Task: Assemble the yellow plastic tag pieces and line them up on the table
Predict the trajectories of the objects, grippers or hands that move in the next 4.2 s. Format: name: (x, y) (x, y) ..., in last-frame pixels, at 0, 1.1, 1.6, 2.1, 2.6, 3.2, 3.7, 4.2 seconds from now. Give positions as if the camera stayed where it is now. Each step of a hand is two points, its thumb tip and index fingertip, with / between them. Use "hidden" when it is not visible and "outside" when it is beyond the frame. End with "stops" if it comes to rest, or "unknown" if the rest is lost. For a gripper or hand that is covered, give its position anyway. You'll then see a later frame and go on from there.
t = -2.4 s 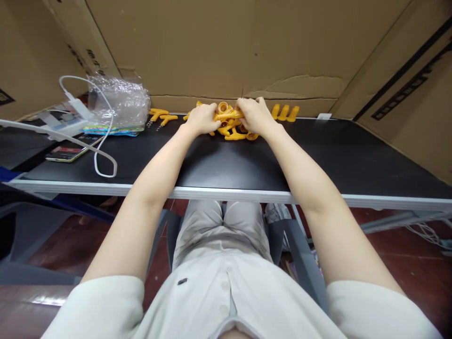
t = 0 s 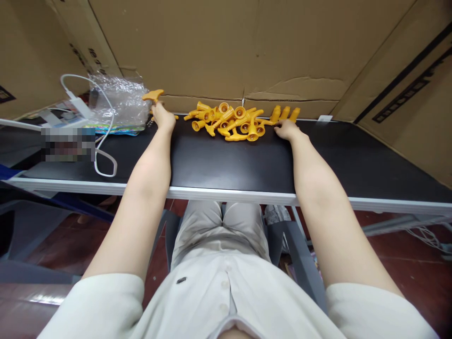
yellow T-handle corkscrew: (154, 98) (162, 112) stops
yellow T-handle corkscrew: (268, 122) (268, 122) (267, 122) (282, 82) (222, 88) (219, 95) (217, 107) (221, 117)
yellow plastic corkscrew sleeve: (260, 130) (260, 130) (262, 131) (277, 104) (238, 103) (237, 105) (236, 109) (242, 111)
left hand: (169, 117)/(163, 103) (185, 118)/(172, 120) (189, 115)/(190, 106) (203, 109)/(211, 89) (217, 105)/(221, 81) (217, 110)/(224, 94) (218, 119)/(223, 105) (223, 126)/(223, 120)
right hand: (274, 130)/(273, 126) (276, 120)/(274, 123) (257, 127)/(260, 125) (273, 97)/(274, 94) (236, 106)/(231, 96) (239, 106)/(233, 103) (239, 105)/(233, 111) (244, 99)/(235, 103)

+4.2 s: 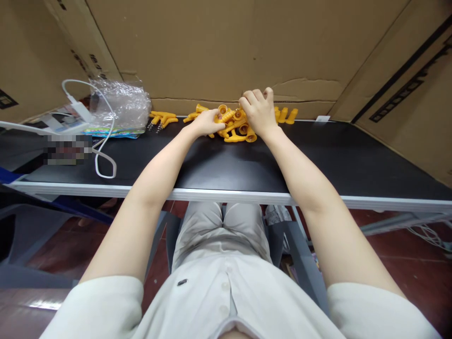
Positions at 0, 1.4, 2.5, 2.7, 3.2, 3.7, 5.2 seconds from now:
yellow T-handle corkscrew: (220, 119) (163, 106) (165, 115) (171, 116) (164, 116) stops
yellow plastic corkscrew sleeve: (241, 113) (287, 123) (284, 117) stops
yellow T-handle corkscrew: hidden (255, 115) (255, 115) (255, 115) (260, 96) (222, 102) (217, 109)
yellow plastic corkscrew sleeve: (251, 137) (251, 137) (251, 137) (251, 137) (254, 119) (235, 117) (236, 106)
left hand: (222, 127)/(222, 121) (178, 118)/(172, 113) (180, 129)/(174, 121) (183, 120)/(177, 117) (210, 111)/(214, 96) (222, 116)/(226, 103) (216, 115)/(218, 103)
right hand: (243, 101)/(234, 105) (282, 131)/(282, 126) (278, 128)/(283, 121) (259, 119)/(261, 122) (253, 110)/(252, 114) (224, 116)/(232, 122) (239, 107)/(235, 103)

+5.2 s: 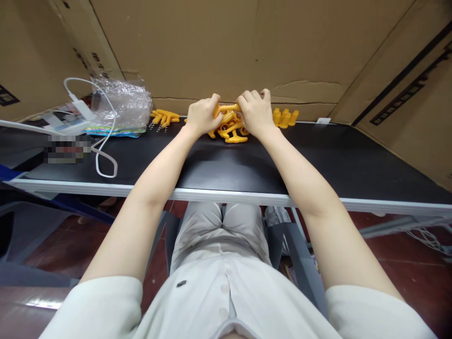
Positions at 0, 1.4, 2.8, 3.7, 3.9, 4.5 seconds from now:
yellow T-handle corkscrew: (218, 109) (180, 93) hidden (171, 115) (171, 115) (167, 116)
yellow plastic corkscrew sleeve: (237, 107) (254, 108) (275, 97) (298, 122) (294, 120) (294, 120)
left hand: (217, 116)/(219, 103) (180, 106)/(187, 96) unknown
right hand: (241, 107)/(236, 104) (252, 110)/(249, 103) (270, 101)/(270, 96) (295, 131)/(295, 127) (290, 131)/(288, 128) (279, 115)/(278, 115)

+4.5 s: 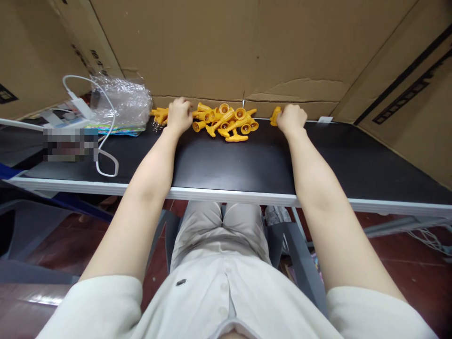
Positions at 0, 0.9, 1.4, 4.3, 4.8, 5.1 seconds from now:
yellow T-handle corkscrew: hidden (229, 117) (223, 110) (171, 114) (176, 116) (175, 116)
yellow plastic corkscrew sleeve: hidden (238, 120) (239, 111) hidden (277, 118) (277, 118)
left hand: (194, 113)/(196, 108) (224, 124)/(228, 121) (221, 116)/(226, 106) (187, 125)/(177, 123) (178, 122)/(181, 118) (197, 114)/(200, 104)
right hand: (280, 114)/(279, 114) (234, 121)/(233, 115) (237, 111)/(234, 108) unknown

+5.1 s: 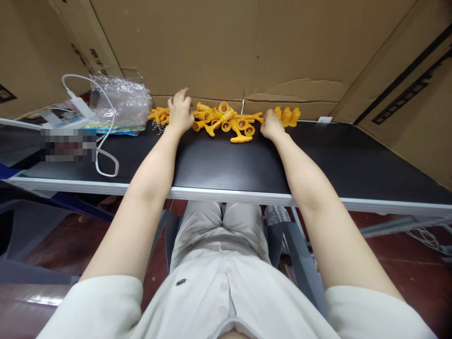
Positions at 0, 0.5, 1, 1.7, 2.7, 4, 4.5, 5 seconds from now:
yellow T-handle corkscrew: (254, 117) (238, 86) (214, 101) (218, 110) (206, 105) (173, 107) (180, 114) (181, 114)
yellow plastic corkscrew sleeve: (266, 121) (254, 97) (235, 110) (235, 115) (250, 115) hidden hidden (284, 118)
left hand: (197, 113)/(200, 104) (220, 114)/(228, 95) (214, 112)/(219, 98) (217, 118)/(223, 106) (204, 116)/(208, 109) (179, 120)/(179, 113) (187, 120)/(178, 108) (188, 118)/(181, 122)
right hand: (265, 126)/(263, 117) (253, 102)/(252, 89) (233, 114)/(230, 103) (233, 119)/(232, 115) (250, 117)/(247, 112) unknown

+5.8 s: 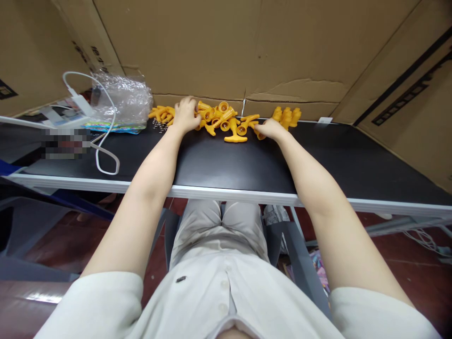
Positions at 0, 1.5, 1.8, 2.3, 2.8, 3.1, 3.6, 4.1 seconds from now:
yellow corkscrew with sleeve: (257, 129) (234, 111) (234, 116) (234, 122) (235, 123) (233, 121) (234, 117) (236, 117)
left hand: (201, 117)/(202, 108) (224, 118)/(230, 105) (225, 124)/(229, 116) (222, 129)/(225, 119) (232, 133)/(227, 133) (227, 127)/(225, 123) (230, 125)/(226, 123) (231, 126)/(225, 125)
right hand: (254, 130)/(256, 132) (246, 112)/(239, 109) (246, 110)/(239, 112) (239, 125)/(238, 123) (244, 120)/(238, 117) (242, 123)/(238, 120) (246, 112)/(239, 117) (248, 107)/(237, 113)

